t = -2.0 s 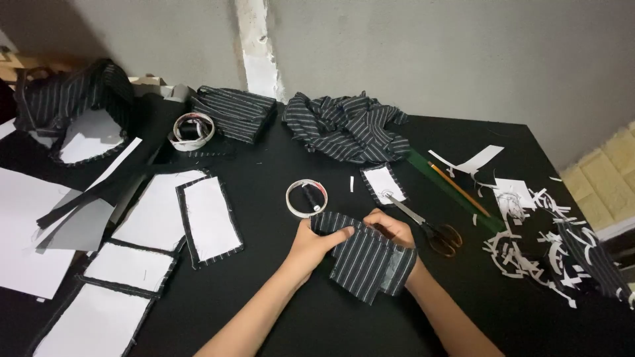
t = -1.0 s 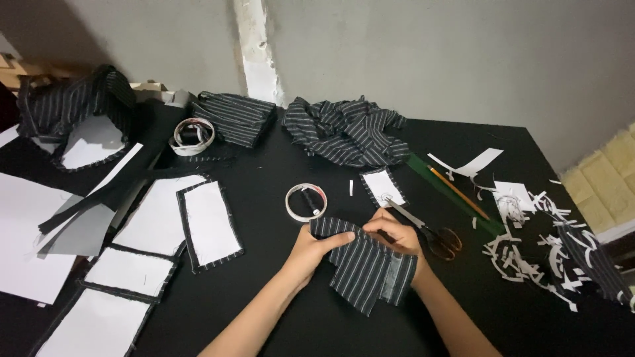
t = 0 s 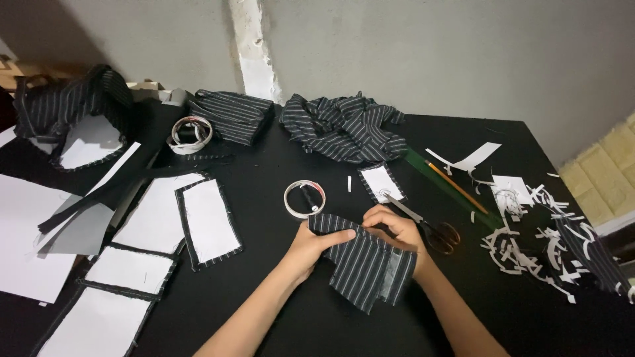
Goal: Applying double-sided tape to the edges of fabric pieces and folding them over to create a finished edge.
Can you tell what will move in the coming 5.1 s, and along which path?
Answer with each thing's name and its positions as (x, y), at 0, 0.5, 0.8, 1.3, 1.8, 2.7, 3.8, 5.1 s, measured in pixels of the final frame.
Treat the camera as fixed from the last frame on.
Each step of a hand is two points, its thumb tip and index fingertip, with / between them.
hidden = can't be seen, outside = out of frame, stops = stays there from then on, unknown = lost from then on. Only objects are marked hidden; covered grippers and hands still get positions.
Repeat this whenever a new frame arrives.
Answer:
black pinstriped fabric piece with white backing: (365, 262) (360, 245) (352, 241) (313, 201) (335, 211) (354, 233) (353, 235) (343, 223)
left hand: (357, 232)/(350, 223) (353, 222)/(342, 221) (349, 221)/(338, 227) (297, 189)/(290, 192) (318, 202)/(307, 212) (350, 226)/(351, 217) (346, 226)/(352, 219) (327, 206)/(309, 218)
right hand: (366, 220)/(361, 230) (385, 218)/(386, 218) (355, 229)/(356, 222) (427, 197)/(420, 211) (423, 197)/(418, 187) (359, 229)/(355, 229) (365, 226)/(357, 227) (541, 212)/(542, 209)

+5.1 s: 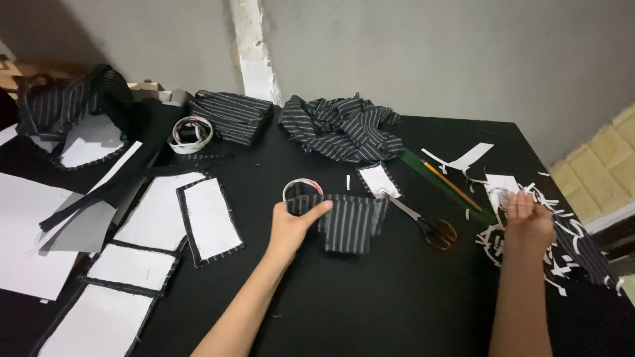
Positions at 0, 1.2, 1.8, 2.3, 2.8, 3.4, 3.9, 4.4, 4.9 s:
black pinstriped fabric piece with white backing: (344, 220) (371, 254) (369, 250) (371, 248) (368, 257) (366, 257) (368, 257) (366, 254) (372, 255)
left hand: (329, 204)/(311, 216) (360, 225)/(352, 225) (354, 226)/(347, 221) (353, 226)/(348, 219) (354, 229)/(348, 224) (354, 224)/(338, 224) (357, 225)/(346, 222) (355, 222)/(337, 224) (361, 226)/(350, 220)
right hand: (534, 210)/(534, 208) (375, 235)/(364, 224) (374, 234)/(357, 229) (373, 235)/(357, 229) (389, 238)/(363, 224) (369, 241)/(362, 227) (363, 236)/(360, 226) (357, 234)/(353, 226) (380, 228)/(374, 221)

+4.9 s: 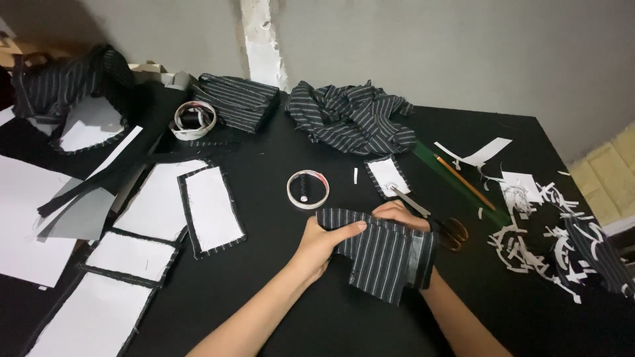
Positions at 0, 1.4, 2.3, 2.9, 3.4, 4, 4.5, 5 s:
black pinstriped fabric piece with white backing: (379, 251) (326, 193) (359, 222) (366, 228) (364, 208) (368, 208) (364, 212) (367, 225)
left hand: (370, 223)/(358, 216) (305, 185)/(295, 188) (355, 213)/(353, 212) (365, 233)/(372, 223) (357, 221)/(366, 214) (367, 233)/(371, 227) (354, 218)/(365, 213) (365, 227)/(370, 218)
right hand: (388, 223)/(382, 215) (518, 191)/(519, 185) (366, 222)/(365, 218) (379, 223)/(375, 222) (373, 220)/(362, 219) (377, 225)/(369, 231) (369, 220)/(365, 226) (373, 220)/(371, 231)

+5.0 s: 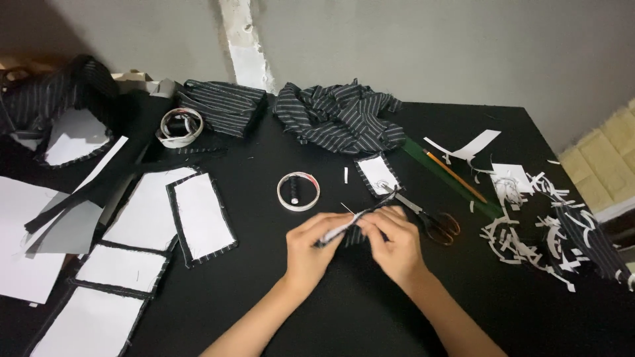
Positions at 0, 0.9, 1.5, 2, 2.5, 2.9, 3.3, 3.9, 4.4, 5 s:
black pinstriped fabric piece with white backing: (354, 224) (371, 241) (342, 210) (340, 221) (348, 224) (344, 224) (344, 224) (351, 230) (352, 228) (343, 217)
left hand: (351, 227)/(356, 218) (349, 222)/(340, 213) (330, 200)/(320, 200) (333, 206)/(330, 200) (340, 217)/(340, 206) (332, 209)/(334, 200) (330, 211)/(331, 202) (340, 216)/(341, 207) (336, 211)/(334, 203) (322, 201)/(313, 201)
right hand: (360, 219)/(359, 230) (372, 208)/(375, 218) (497, 171)/(491, 175) (365, 236)/(364, 247) (399, 228)/(397, 231) (373, 238)/(371, 245) (372, 231)/(359, 232) (364, 226)/(357, 225) (389, 203)/(380, 198) (512, 176)/(506, 170)

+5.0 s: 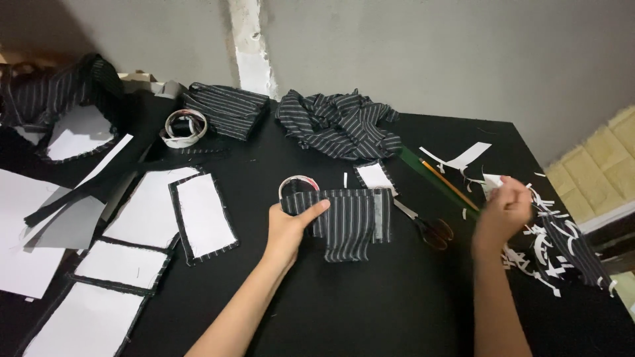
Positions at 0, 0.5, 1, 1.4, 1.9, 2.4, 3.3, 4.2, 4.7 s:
black pinstriped fabric piece with white backing: (346, 220) (368, 241) (367, 246) (367, 247) (367, 249) (367, 246) (367, 247) (371, 250) (353, 238)
left hand: (327, 203)/(317, 204) (354, 216)/(346, 214) (350, 220)/(344, 218) (350, 219)/(343, 218) (352, 221)/(345, 220) (353, 220)/(344, 219) (352, 226)/(344, 217) (355, 229)/(347, 221) (352, 220)/(345, 213)
right hand: (504, 187)/(498, 181) (368, 218)/(366, 212) (368, 217)/(365, 212) (366, 216)/(362, 213) (363, 226)/(358, 225) (366, 221)/(360, 220) (363, 224)/(357, 224) (371, 204)/(359, 204) (352, 219)/(352, 216)

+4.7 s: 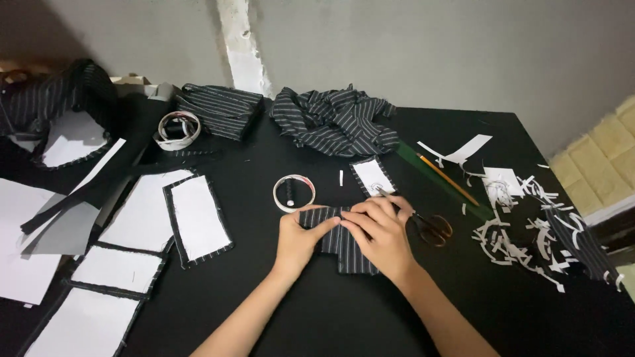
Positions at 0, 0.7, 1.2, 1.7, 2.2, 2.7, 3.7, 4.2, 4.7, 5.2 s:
black pinstriped fabric piece with white backing: (344, 239) (318, 200) (341, 224) (342, 226) (343, 205) (346, 206) (305, 187) (347, 224) (371, 250) (344, 228)
left hand: (343, 220)/(336, 213) (293, 192)/(285, 193) (333, 215)/(330, 218) (337, 216)/(331, 225) (342, 230)/(345, 219) (343, 231)/(345, 219) (284, 188)/(285, 181) (329, 207)/(320, 203) (349, 234)/(341, 234) (329, 217)/(314, 227)
right hand: (342, 220)/(342, 217) (493, 175)/(491, 173) (350, 225)/(346, 220) (349, 227)/(346, 220) (352, 227)/(348, 226) (356, 223)/(352, 224) (360, 217)/(341, 216) (405, 191)/(386, 189) (411, 207)/(407, 189) (513, 186)/(511, 188)

